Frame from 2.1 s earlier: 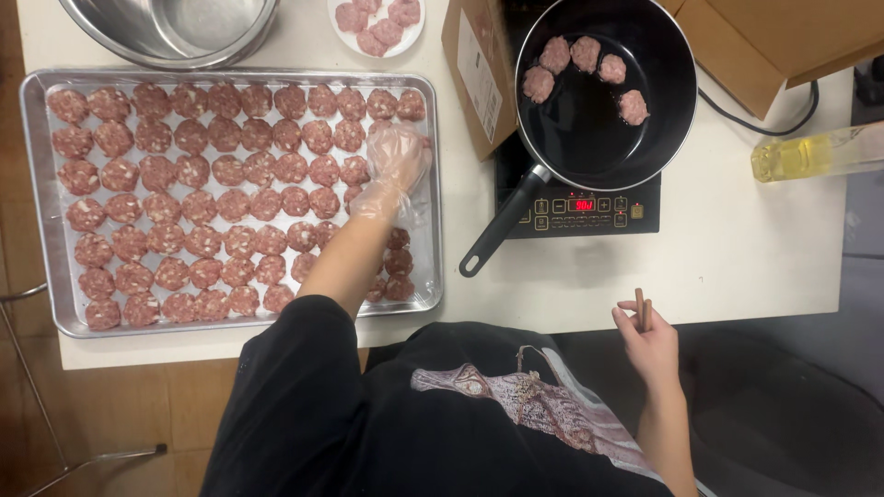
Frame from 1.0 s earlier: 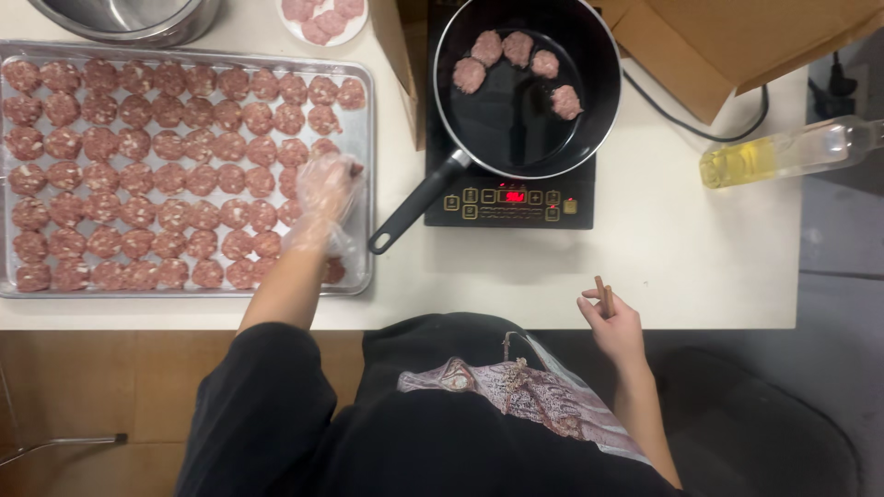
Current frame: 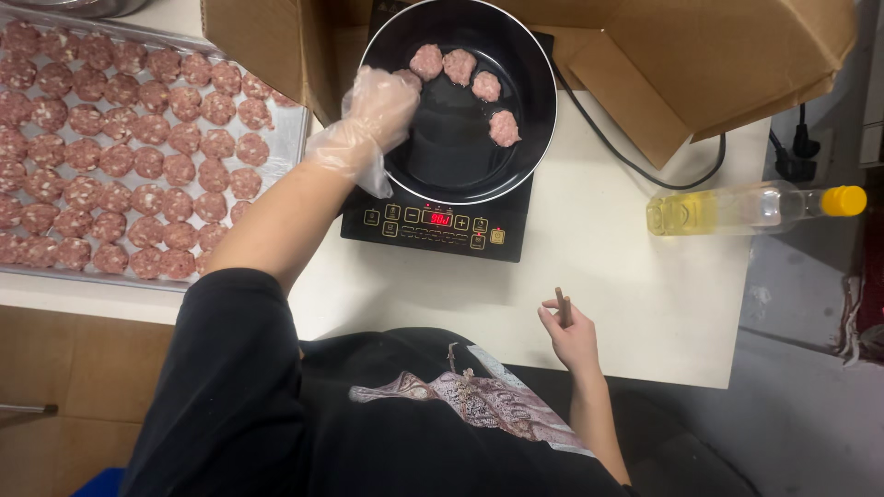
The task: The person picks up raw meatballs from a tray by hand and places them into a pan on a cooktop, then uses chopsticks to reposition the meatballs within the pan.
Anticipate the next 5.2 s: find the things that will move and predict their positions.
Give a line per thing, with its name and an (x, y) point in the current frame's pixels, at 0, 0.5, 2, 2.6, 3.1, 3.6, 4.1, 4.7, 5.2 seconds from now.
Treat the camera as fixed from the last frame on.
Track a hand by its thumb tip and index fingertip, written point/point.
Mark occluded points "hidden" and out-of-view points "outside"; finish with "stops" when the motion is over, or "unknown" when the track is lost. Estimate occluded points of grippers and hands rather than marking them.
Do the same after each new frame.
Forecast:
pair of wooden chopsticks: (564, 306) (566, 305) (544, 89) (536, 116) (503, 130) (509, 132) (512, 133) (515, 116) (513, 118)
small pale pink meatball: (486, 87) (486, 87) (486, 87) (486, 87) (481, 76) (489, 64) stops
left hand: (394, 114)/(399, 99) (414, 113)/(404, 111) (345, 242)/(351, 224) (359, 239)/(366, 220) stops
right hand: (542, 311)/(545, 308) (544, 308)/(547, 304) (554, 75)/(544, 82) (542, 120)/(544, 118) (500, 141)/(501, 135) (509, 138)/(510, 133) (512, 139)/(513, 134) (513, 126)/(513, 122) (511, 128)/(511, 125)

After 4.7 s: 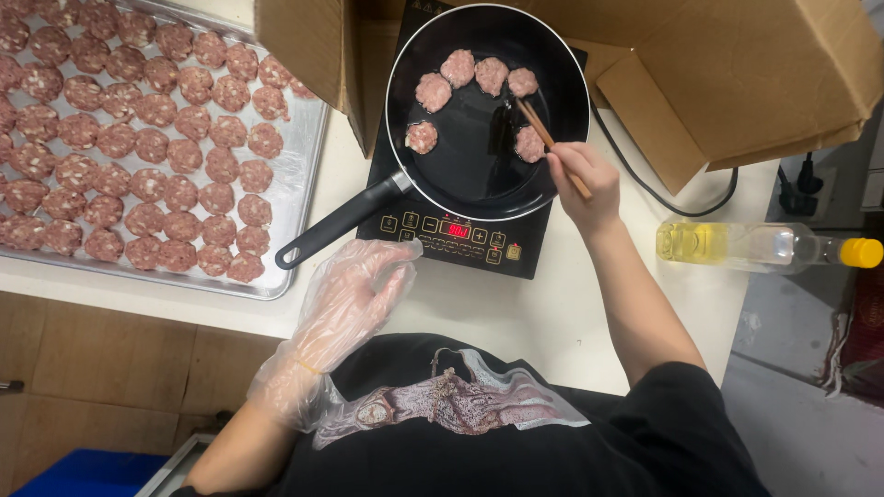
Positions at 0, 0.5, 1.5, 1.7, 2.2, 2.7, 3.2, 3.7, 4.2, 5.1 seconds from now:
pair of wooden chopsticks: (554, 148) (553, 150) (589, 181) (596, 209) (558, 247) (519, 292) (527, 344) (510, 325) (509, 318) (591, 297)
raw meatball with white flecks: (303, 87) (303, 87) (303, 87) (303, 87) (303, 87) (303, 87) (303, 87) (299, 93) (283, 125) (463, 121)
left hand: (405, 275)/(411, 256) (405, 275)/(410, 256) (315, 258)/(316, 236) (194, 247)/(189, 228) (246, 276)/(245, 267) (269, 196)/(267, 174) (306, 93)/(306, 94) (312, 105)/(310, 97) (297, 128)/(295, 129) (467, 131)/(463, 123)
right hand: (551, 157)/(552, 154) (549, 159)/(550, 156) (619, 186)/(611, 182) (634, 221)/(623, 217) (602, 272)/(585, 264) (556, 324)/(541, 312) (559, 383)/(542, 371) (543, 360)/(528, 348) (545, 355)/(530, 346) (634, 333)/(618, 321)

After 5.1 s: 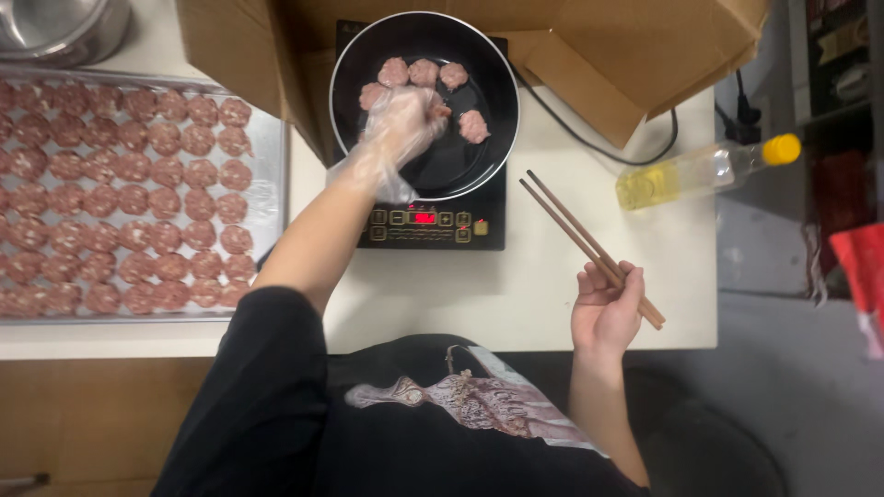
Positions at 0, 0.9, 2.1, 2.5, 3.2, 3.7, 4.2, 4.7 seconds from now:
pair of wooden chopsticks: (593, 250) (590, 233) (533, 129) (498, 130) (510, 163) (525, 152) (493, 212) (485, 259)
pale pink meatball: (474, 127) (474, 127) (459, 142) (469, 139) stops
raw meatball with white flecks: (435, 109) (463, 113) (444, 101) (452, 100) (472, 102) stops
left hand: (441, 118)/(437, 113) (449, 98)/(453, 91) (350, 251)/(342, 233) (354, 254)/(345, 238) (353, 263)/(346, 244) (236, 254)/(227, 239) (268, 265)/(267, 269) (256, 156)/(243, 145)
right hand: (642, 274)/(624, 267) (636, 249)/(619, 243) (545, 120)/(538, 128) (500, 124)/(496, 127) (505, 159)/(505, 161) (541, 148)/(534, 151) (535, 216)/(518, 215) (526, 276)/(510, 271)

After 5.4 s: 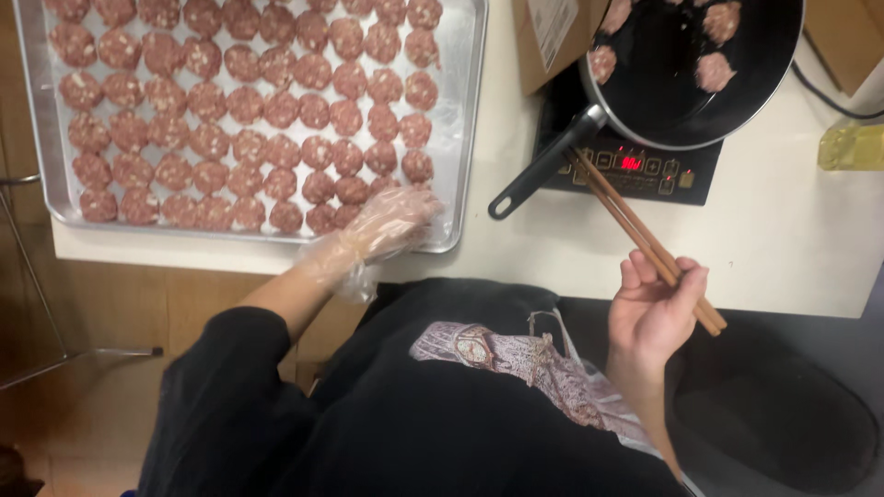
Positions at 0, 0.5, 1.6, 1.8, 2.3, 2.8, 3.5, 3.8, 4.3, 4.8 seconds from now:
pair of wooden chopsticks: (648, 242) (645, 254) (627, 263) (629, 261) (654, 251) (760, 232) (778, 188) (780, 191) (764, 162) (658, 72)
raw meatball with white flecks: (415, 230) (415, 230) (430, 229) (433, 230) (403, 225) (675, 109) (668, 56) (656, 54) (687, 44) (687, 44)
left hand: (431, 229)/(438, 208) (417, 232)/(413, 220) (446, 229)/(426, 224) (450, 236)/(433, 226) (418, 228)/(409, 209) (662, 109)/(667, 101) (623, 62)/(616, 57) (620, 45)/(619, 41) (627, 142)/(614, 135) (531, 221)/(519, 202)
right hand: (707, 273)/(682, 262) (709, 283)/(683, 273) (691, 288)/(669, 280) (692, 288)/(669, 279) (714, 277)/(696, 267) (823, 260)/(800, 250) (841, 207)/(816, 200) (840, 212)/(816, 205) (810, 166)/(784, 162) (661, 68)/(656, 73)

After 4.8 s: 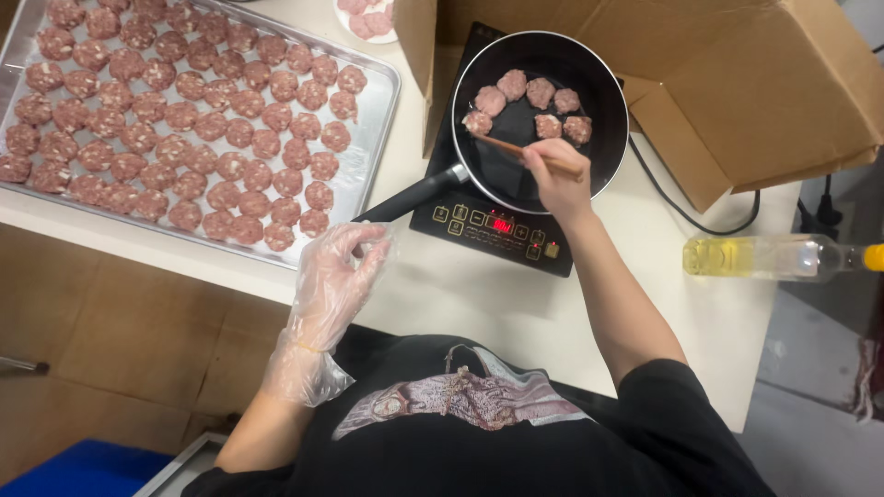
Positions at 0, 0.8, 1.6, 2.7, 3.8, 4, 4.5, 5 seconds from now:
pair of wooden chopsticks: (526, 153) (575, 280) (544, 296) (589, 306) (561, 192) (554, 168) (566, 254) (546, 307)
raw meatball with white flecks: (314, 222) (314, 222) (327, 249) (439, 204) (519, 131) (516, 124) (505, 128) (505, 128)
left hand: (387, 248)/(381, 231) (340, 249)/(324, 240) (345, 262)/(340, 252) (443, 221)/(442, 206) (448, 241)/(440, 221) (389, 251)/(383, 231) (286, 226)/(277, 214) (329, 222)/(321, 220)
right hand: (528, 150)/(526, 155) (611, 296)/(597, 290) (577, 313)/(565, 308) (627, 321)/(611, 314) (567, 194)/(563, 193) (559, 171)/(556, 171) (593, 263)/(588, 259) (574, 326)/(569, 319)

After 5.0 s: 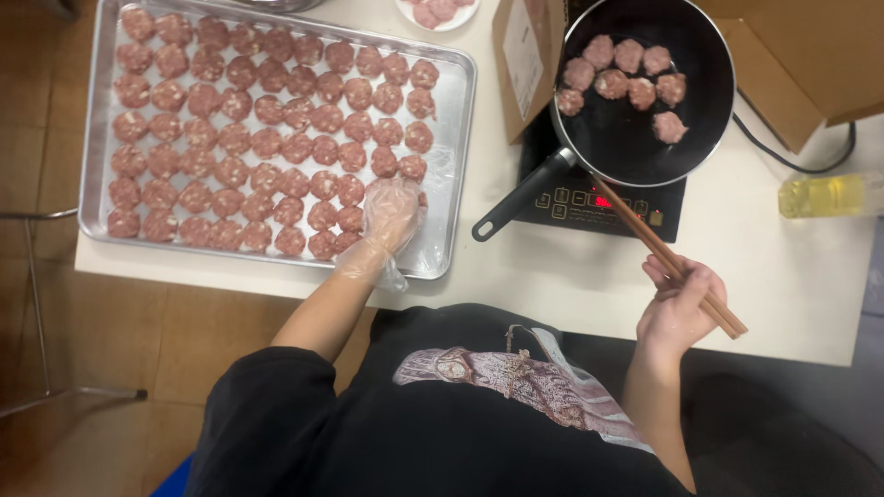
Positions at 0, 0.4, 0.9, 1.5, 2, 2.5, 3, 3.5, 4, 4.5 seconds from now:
pair of wooden chopsticks: (668, 255) (659, 250) (659, 246) (663, 253) (708, 249) (748, 225) (717, 137) (692, 151) (699, 182) (691, 256)
raw meatball with white flecks: (416, 200) (420, 212) (413, 208) (406, 213) (477, 146) (630, 130) (643, 120) (645, 127) (636, 140) (636, 140)
left hand: (421, 197)/(412, 197) (427, 220)/(417, 208) (420, 205)/(416, 213) (408, 225)/(410, 218) (489, 161)/(478, 144) (615, 115)/(616, 98) (611, 188)/(582, 163) (561, 200)/(539, 171) (397, 186)/(382, 168) (417, 160)/(408, 156)
right hand: (707, 271)/(696, 265) (701, 265)/(686, 258) (697, 258)/(683, 252) (702, 264)/(685, 256) (751, 259)/(732, 251) (796, 237)/(771, 231) (727, 136)/(716, 138) (710, 140)/(699, 146) (733, 176)/(719, 178) (742, 279)/(719, 272)

